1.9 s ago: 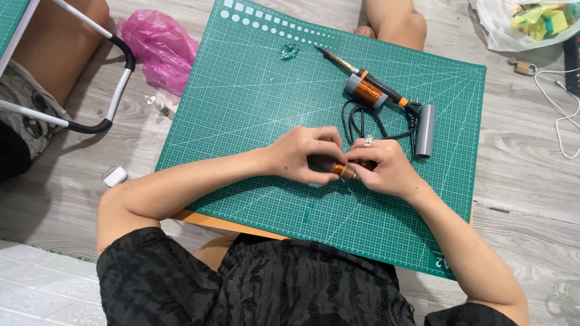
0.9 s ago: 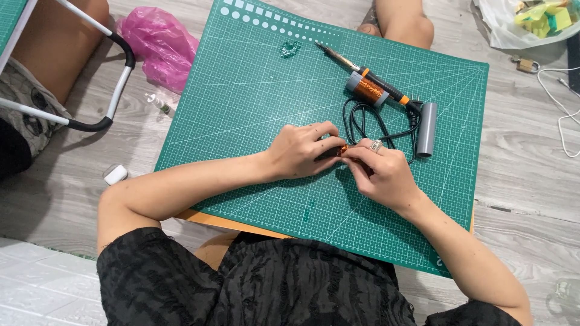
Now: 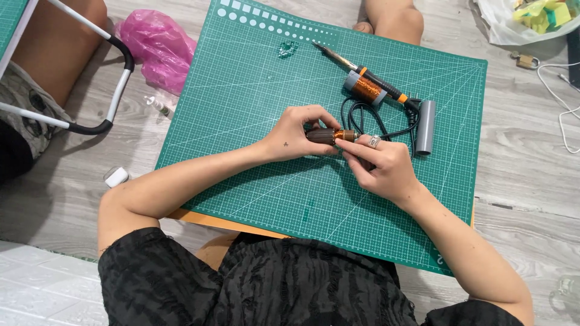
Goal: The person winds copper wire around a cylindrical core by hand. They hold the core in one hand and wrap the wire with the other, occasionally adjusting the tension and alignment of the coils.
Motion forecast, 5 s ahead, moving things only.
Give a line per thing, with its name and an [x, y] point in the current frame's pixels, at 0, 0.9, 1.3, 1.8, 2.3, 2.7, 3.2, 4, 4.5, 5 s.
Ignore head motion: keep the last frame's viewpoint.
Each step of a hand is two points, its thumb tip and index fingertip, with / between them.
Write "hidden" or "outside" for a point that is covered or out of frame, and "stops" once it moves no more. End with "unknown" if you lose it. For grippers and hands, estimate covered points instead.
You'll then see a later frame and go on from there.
brown cylindrical core with copper winding: [333, 136] [335, 129] [333, 122] [333, 121] [333, 121] [331, 122] [335, 168] [332, 156] [336, 145] [338, 144]
small dark spool of copper wire: hidden [367, 163] [367, 163] [370, 159] [373, 155] [375, 152] [362, 159] hidden hidden hidden
left hand: [338, 151]/[339, 128] [339, 140]/[340, 115] [334, 128]/[335, 112] [334, 127]/[338, 112] [333, 123]/[337, 113] [331, 122]/[335, 113] [336, 176]/[343, 157] [339, 161]/[345, 150] [337, 149]/[341, 146] [341, 149]/[338, 145]
right hand: [349, 149]/[339, 144] [352, 147]/[342, 140] [351, 145]/[341, 142] [350, 145]/[346, 148] [351, 149]/[343, 154] [353, 142]/[349, 148] [351, 146]/[348, 150] [353, 156]/[352, 155] [358, 151]/[351, 147] [346, 158]/[347, 165]

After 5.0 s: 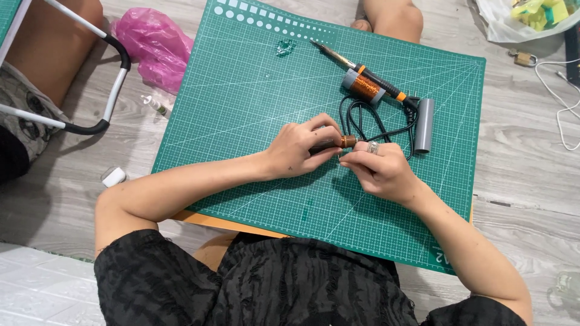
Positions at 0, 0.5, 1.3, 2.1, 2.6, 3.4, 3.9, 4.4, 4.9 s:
brown cylindrical core with copper winding: [337, 143] [335, 131] [332, 138] [343, 159] [341, 156] [335, 143] [338, 129] [338, 127] [337, 140]
left hand: [340, 148]/[337, 144] [337, 135]/[337, 123] [340, 155]/[342, 128] [335, 149]/[340, 152] [337, 155]/[343, 145] [340, 149]/[336, 132] [336, 137]/[333, 120] [337, 137]/[334, 118] [334, 148]/[339, 128]
right hand: [345, 157]/[346, 164] [349, 147]/[348, 153] [342, 148]/[343, 153] [359, 140]/[354, 142] [350, 139]/[359, 145] [350, 143]/[352, 143] [351, 143]/[346, 139] [353, 141]/[349, 142] [348, 147]/[348, 150]

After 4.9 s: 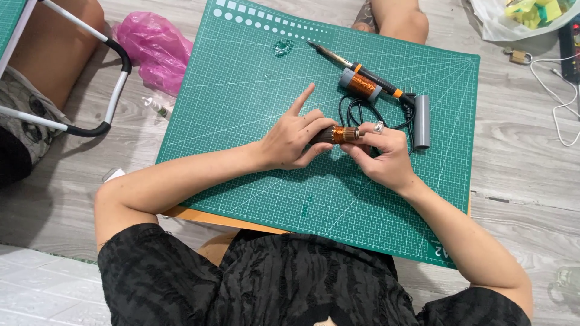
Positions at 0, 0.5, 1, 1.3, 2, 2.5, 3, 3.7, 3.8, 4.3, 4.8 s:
brown cylindrical core with copper winding: [334, 135] [334, 140] [330, 126] [329, 121] [323, 112] [320, 108] [318, 110] [316, 109] [316, 109] [316, 110] [311, 104]
small dark spool of copper wire: [370, 151] [363, 154] [351, 149] [350, 140] [353, 134] [351, 134] [351, 136] [350, 133] [350, 134] [357, 142] [357, 139]
left hand: [331, 143]/[336, 123] [326, 144]/[346, 127] [336, 131]/[337, 135] [336, 124]/[334, 136] [330, 112]/[335, 124] [327, 106]/[330, 116] [335, 126]/[328, 117] [337, 135]/[329, 113] [336, 135]/[329, 113] [334, 131]/[328, 112] [333, 118]/[324, 106]
right hand: [345, 142]/[345, 146] [335, 148]/[343, 157] [337, 149]/[336, 145] [343, 144]/[340, 132] [349, 139]/[347, 126] [346, 140]/[345, 126] [344, 139]/[342, 126] [353, 134]/[345, 126] [355, 134]/[345, 127] [360, 141]/[346, 127] [362, 137]/[349, 129]

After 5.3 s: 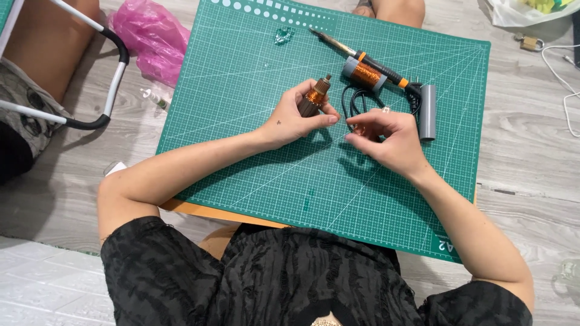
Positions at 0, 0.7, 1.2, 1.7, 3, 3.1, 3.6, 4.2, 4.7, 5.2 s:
right hand: [352, 135]/[349, 121] [355, 123]/[348, 121] [348, 138]/[348, 120] [356, 125]/[353, 129] [339, 133]/[342, 119] [344, 127]/[343, 122] [347, 121]/[345, 119] [352, 131]/[347, 136] [347, 132]/[346, 130] [360, 119]/[355, 116]

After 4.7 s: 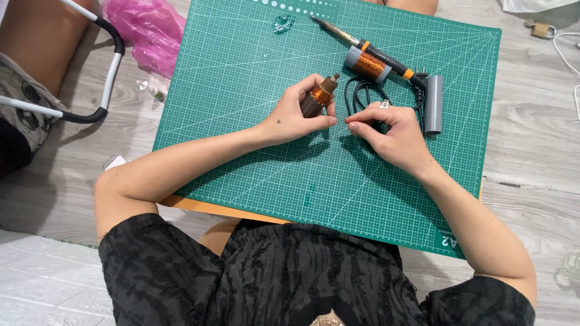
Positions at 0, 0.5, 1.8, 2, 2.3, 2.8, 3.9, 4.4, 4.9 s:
brown cylindrical core with copper winding: [318, 97] [317, 97] [304, 84] stops
small dark spool of copper wire: [361, 130] [365, 128] [376, 124] [372, 117] [372, 114] [371, 113] [369, 114] [365, 125] [377, 120]
left hand: [334, 119]/[332, 99] [337, 116]/[332, 98] [330, 93]/[317, 84] stops
right hand: [351, 125]/[350, 124] [364, 112]/[359, 109] [419, 97]/[413, 119] [366, 126]/[394, 121] [360, 125]/[378, 96] [367, 113]/[373, 104] [366, 122]/[375, 110] [359, 130]/[367, 119] [372, 123]/[386, 112]

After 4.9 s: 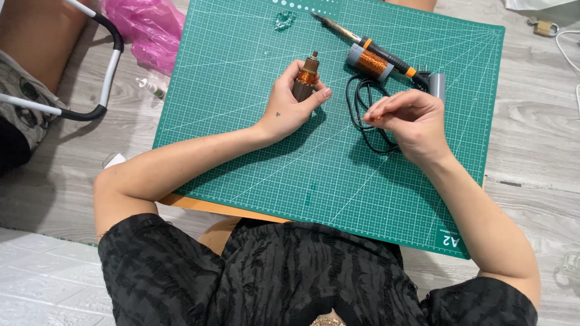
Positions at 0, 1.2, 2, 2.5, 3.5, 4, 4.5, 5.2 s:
brown cylindrical core with copper winding: [306, 79] [304, 77] [312, 87] [321, 94] [342, 162] [340, 142] [338, 138] [339, 125]
small dark spool of copper wire: [378, 118] [411, 110] hidden hidden hidden hidden hidden hidden
left hand: [329, 90]/[319, 80] [327, 94]/[318, 76] [328, 87]/[326, 92] [324, 84]/[329, 96] [343, 162]/[349, 149] [344, 146]/[343, 129] [341, 140]/[341, 122] [343, 129]/[346, 112]
right hand: [373, 121]/[387, 110] [413, 112]/[394, 78] [365, 118]/[341, 105] [374, 123]/[342, 117] [362, 125]/[354, 122] [359, 130]/[354, 131] [356, 131]/[355, 131] [358, 128]/[346, 125]

